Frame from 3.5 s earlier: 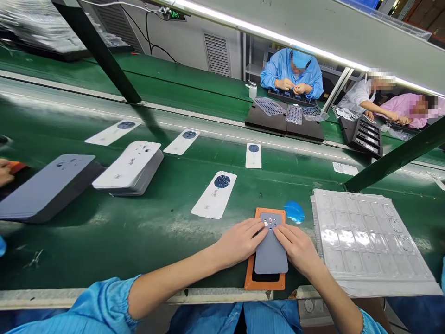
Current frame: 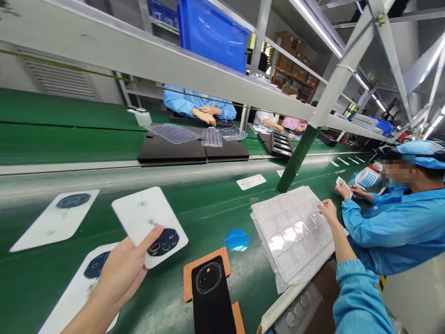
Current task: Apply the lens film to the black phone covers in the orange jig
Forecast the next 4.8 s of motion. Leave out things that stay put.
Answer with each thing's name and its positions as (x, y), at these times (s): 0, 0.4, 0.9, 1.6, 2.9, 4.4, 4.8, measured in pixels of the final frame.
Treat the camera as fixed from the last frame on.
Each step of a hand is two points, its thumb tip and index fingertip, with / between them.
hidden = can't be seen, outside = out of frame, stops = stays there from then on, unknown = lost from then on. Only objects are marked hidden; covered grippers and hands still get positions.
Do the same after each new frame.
white phone back cover: (149, 224) (148, 224) (158, 221) (189, 240) (170, 234) (220, 298) (219, 303)
left hand: (166, 222)/(169, 222) (169, 228)/(172, 224) (171, 227)/(180, 227) (188, 245)/(204, 231) (162, 242)/(184, 232) (189, 316)/(211, 288) (186, 319)/(206, 293)
right hand: (319, 197)/(321, 198) (228, 264)/(214, 264) (211, 278)/(199, 279) (201, 235)/(203, 234) (226, 225)/(226, 230) (232, 278)/(212, 277) (232, 279)/(214, 279)

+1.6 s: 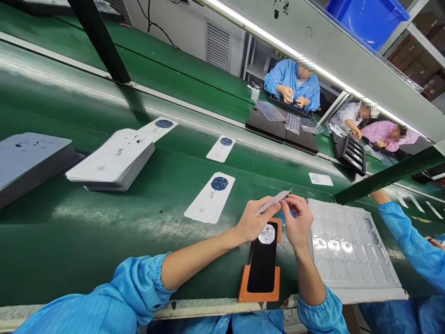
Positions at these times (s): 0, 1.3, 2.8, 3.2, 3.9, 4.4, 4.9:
white phone back cover: (275, 200) (261, 188) (271, 254) (269, 256) (265, 259) (264, 259) (312, 238)
left hand: (280, 205)/(285, 201) (263, 192)/(270, 192) (256, 251)/(271, 243) (253, 251)/(266, 244) (253, 263)/(261, 244) (250, 266)/(263, 244) (292, 245)/(288, 247)
right hand: (284, 203)/(283, 202) (295, 205)/(291, 208) (284, 248)/(273, 236) (284, 249)/(273, 238) (281, 257)/(271, 240) (278, 262)/(268, 241) (305, 242)/(297, 227)

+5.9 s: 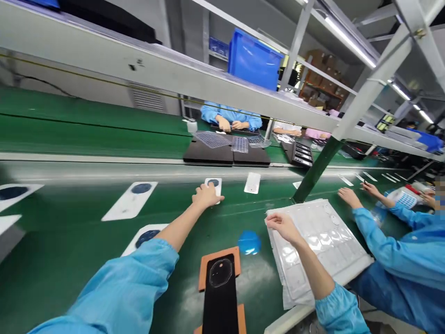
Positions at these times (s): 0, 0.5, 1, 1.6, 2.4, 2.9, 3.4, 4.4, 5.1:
white phone back cover: (213, 188) (221, 187) (209, 198) (185, 219) (205, 223) (219, 230) (232, 237) (228, 296) (225, 309)
round clear lens film: hidden hidden (289, 225) (212, 277) (194, 284) (194, 284) (194, 284) hidden hidden
left hand: (226, 197)/(212, 189) (233, 186)/(221, 183) unknown
right hand: (267, 225)/(268, 222) (333, 216)/(337, 219) (292, 225)/(293, 224) (212, 292)/(210, 283) (224, 243)/(223, 242) (229, 232)/(227, 235) (231, 231)/(231, 236) (238, 283)/(223, 276) (237, 287)/(224, 277)

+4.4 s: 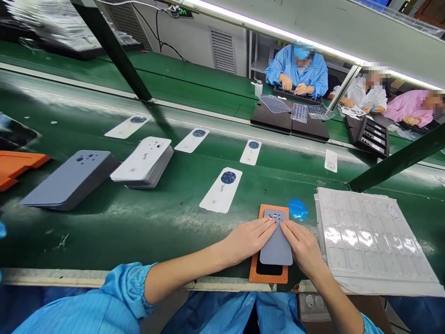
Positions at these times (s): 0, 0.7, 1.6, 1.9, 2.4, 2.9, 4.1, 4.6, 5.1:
white phone back cover: (276, 239) (271, 246) (271, 247) (317, 227) (310, 218) (323, 162) stops
white phone back cover: (251, 152) (251, 152) (251, 152) (251, 152) (251, 152) (251, 152) hidden (281, 157) (285, 157)
left hand: (263, 235)/(278, 228) (260, 242)/(270, 226) (258, 251)/(270, 231) (278, 226)/(279, 218) (294, 231)/(282, 235) (270, 187)/(268, 187) unknown
right hand: (289, 235)/(278, 225) (285, 237)/(276, 225) (283, 249)/(274, 232) (308, 234)/(303, 230) (303, 224)/(303, 210) (289, 166)/(290, 169) unknown

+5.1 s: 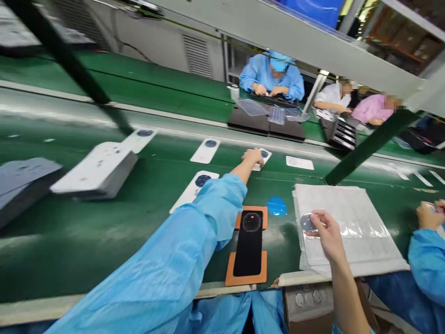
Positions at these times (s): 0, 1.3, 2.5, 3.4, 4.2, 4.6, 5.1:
white phone back cover: (261, 159) (269, 158) (259, 195) (258, 189) (265, 198) (262, 190) (223, 191)
round clear lens film: (308, 223) (251, 213) (248, 223) stops
left hand: (263, 169)/(255, 153) (268, 168)/(261, 154) (262, 199)/(262, 206) (259, 191)/(267, 185) (259, 204)/(269, 187) (258, 192)/(267, 190) (221, 203)/(231, 202)
right hand: (309, 216)/(307, 215) (245, 230)/(239, 219) (254, 201)/(257, 208) (270, 191)/(267, 188) (268, 193)/(267, 192) (275, 192)/(274, 195) (286, 205)/(287, 212)

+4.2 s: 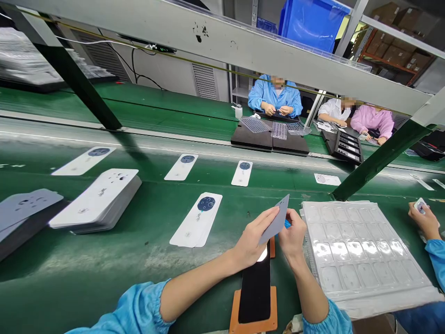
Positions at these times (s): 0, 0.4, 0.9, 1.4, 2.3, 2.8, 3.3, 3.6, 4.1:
white phone back cover: (275, 220) (270, 209) (233, 212) (269, 272) (265, 285) (312, 227) (296, 217) (314, 165) (311, 173)
left hand: (270, 229)/(280, 209) (268, 215)/(277, 212) (230, 232)/(240, 229) (245, 270)/(259, 258) (243, 291)/(255, 264) (271, 245)/(271, 242) (274, 228)/(264, 234) (261, 210)/(261, 210) (256, 214)/(256, 221)
right hand: (279, 215)/(278, 214) (286, 212)/(284, 216) (298, 227)/(300, 235) (276, 268)/(262, 255) (276, 288)/(260, 259) (301, 240)/(298, 235) (279, 229)/(284, 222) (292, 173)/(293, 174) (259, 181)/(277, 170)

